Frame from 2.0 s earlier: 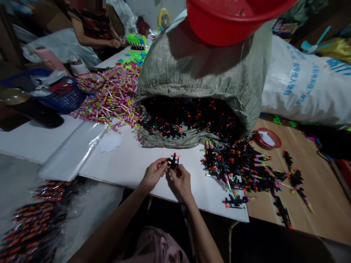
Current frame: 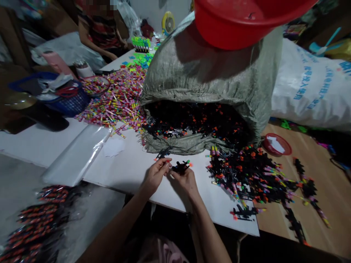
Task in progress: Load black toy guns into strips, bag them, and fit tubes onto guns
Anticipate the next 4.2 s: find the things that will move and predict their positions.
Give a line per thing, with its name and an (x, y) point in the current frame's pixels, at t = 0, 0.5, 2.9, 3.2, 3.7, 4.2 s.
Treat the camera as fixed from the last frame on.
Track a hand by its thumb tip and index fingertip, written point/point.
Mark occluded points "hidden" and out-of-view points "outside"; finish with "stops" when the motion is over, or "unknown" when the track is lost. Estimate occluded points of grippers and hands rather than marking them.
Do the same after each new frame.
black toy gun: (181, 168) (191, 172) hidden hidden hidden hidden
black toy gun: (163, 153) (163, 153) (187, 164) (184, 169) (189, 172) (190, 170)
bunch of pink and yellow tubes: (163, 167) (166, 174) hidden hidden hidden hidden
bunch of pink and yellow tubes: hidden hidden (135, 137) (162, 164) (166, 170) (169, 178)
left hand: (170, 162)/(171, 160) (173, 172)/(173, 168) (136, 134)/(137, 133) (167, 167)/(168, 162) (172, 170)/(171, 166) (171, 176)/(175, 172)

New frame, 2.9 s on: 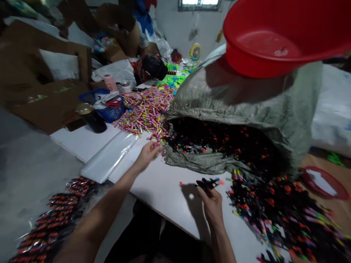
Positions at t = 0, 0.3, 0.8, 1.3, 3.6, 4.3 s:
black toy gun: (208, 185) (205, 190) (210, 194) (211, 192) hidden hidden
bunch of pink and yellow tubes: (158, 149) (181, 180) (185, 188) (188, 196) hidden hidden
bunch of pink and yellow tubes: hidden hidden hidden hidden (171, 195) (179, 191)
left hand: (160, 146)/(160, 146) (187, 185)/(187, 179) (191, 188)/(189, 184) (189, 194)/(194, 191) (180, 184)/(178, 192) (185, 192)/(187, 186)
right hand: (195, 186)/(194, 183) (190, 186)/(190, 187) (196, 190)/(195, 191) (194, 188)/(195, 192) unknown

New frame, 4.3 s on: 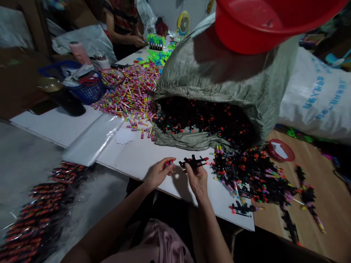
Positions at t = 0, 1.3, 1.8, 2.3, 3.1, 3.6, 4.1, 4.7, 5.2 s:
black toy gun: (194, 162) (228, 164) hidden hidden hidden hidden hidden hidden hidden
black toy gun: hidden hidden hidden (182, 154) (193, 162) (194, 163) hidden hidden hidden
bunch of pink and yellow tubes: (169, 164) (167, 164) (139, 136) (151, 145) (172, 162) (173, 165) hidden hidden hidden
left hand: (174, 163)/(176, 160) (169, 165)/(172, 158) (143, 138)/(143, 135) (141, 133)/(145, 134) (176, 163)/(177, 159) (176, 165)/(177, 162) (155, 134)/(161, 130) (147, 121)/(148, 121) (147, 141)/(149, 137)
right hand: (182, 163)/(181, 164) (213, 159)/(209, 160) (179, 128)/(175, 128) (179, 155)/(178, 155) (181, 161)/(180, 160) (182, 163)/(182, 164) unknown

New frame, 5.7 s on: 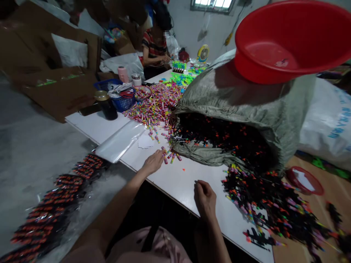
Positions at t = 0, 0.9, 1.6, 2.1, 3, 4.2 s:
black toy gun: hidden hidden (196, 162) (200, 171) (212, 186) hidden
bunch of pink and yellow tubes: (164, 152) (164, 154) (178, 165) (187, 164) (188, 179) (190, 183)
left hand: (161, 156)/(163, 152) (161, 158)/(165, 156) (183, 155)/(182, 157) (197, 168)/(191, 166) (195, 181)/(194, 177) (200, 186)/(197, 185)
right hand: (196, 184)/(195, 183) (183, 143)/(186, 138) (203, 161)/(196, 157) (196, 179)/(197, 169) (198, 179)/(196, 180) (207, 183)/(205, 182)

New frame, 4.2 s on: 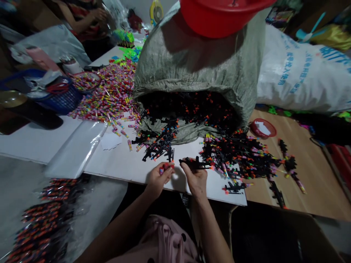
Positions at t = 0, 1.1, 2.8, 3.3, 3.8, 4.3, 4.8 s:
black toy gun: (169, 153) (169, 153) (221, 158) hidden hidden hidden hidden
black toy gun: hidden hidden hidden hidden (169, 144) (183, 157) (186, 159)
bunch of pink and yellow tubes: (165, 168) (155, 160) (162, 166) (156, 159) (153, 152) (162, 156) (168, 168)
left hand: (174, 168)/(173, 166) (166, 160)/(165, 157) (170, 163)/(169, 158) (161, 159)/(159, 154) (165, 150)/(160, 144) (168, 156)/(168, 153) (169, 169)/(173, 165)
right hand: (180, 163)/(180, 161) (208, 155)/(209, 150) (205, 156)/(203, 158) (172, 139)/(169, 137) (177, 149)/(177, 142) (173, 157)/(173, 159) (172, 160)/(173, 163)

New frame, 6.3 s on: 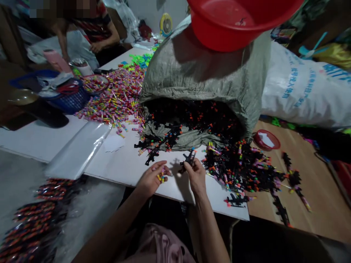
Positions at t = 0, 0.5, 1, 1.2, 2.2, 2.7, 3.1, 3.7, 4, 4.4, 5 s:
black toy gun: (188, 161) (193, 174) (192, 176) (192, 175) hidden hidden hidden hidden hidden hidden hidden
black toy gun: hidden hidden hidden hidden (167, 141) (176, 155) (181, 158) (185, 167) (186, 168) (181, 172) (182, 173)
bunch of pink and yellow tubes: (162, 175) (165, 173) (167, 175) (171, 179) (157, 171) (163, 158) (165, 163) hidden hidden hidden (164, 170)
left hand: (165, 166)/(165, 162) (177, 174)/(173, 167) (175, 172)/(178, 168) (175, 176)/(179, 171) (163, 167)/(164, 165) (169, 157)/(170, 156) (174, 161)/(171, 161) (168, 162)/(172, 156) (169, 168)/(174, 160) (166, 174)/(170, 168) (165, 170)/(169, 166)
right hand: (183, 161)/(184, 161) (180, 171)/(181, 169) (179, 175)/(179, 175) (179, 175)/(179, 176) (171, 144)/(168, 138) (179, 156)/(177, 154) (177, 157)/(176, 158) (174, 165)/(177, 165) (174, 166)/(175, 170) (168, 171)/(170, 175) (168, 171)/(170, 174)

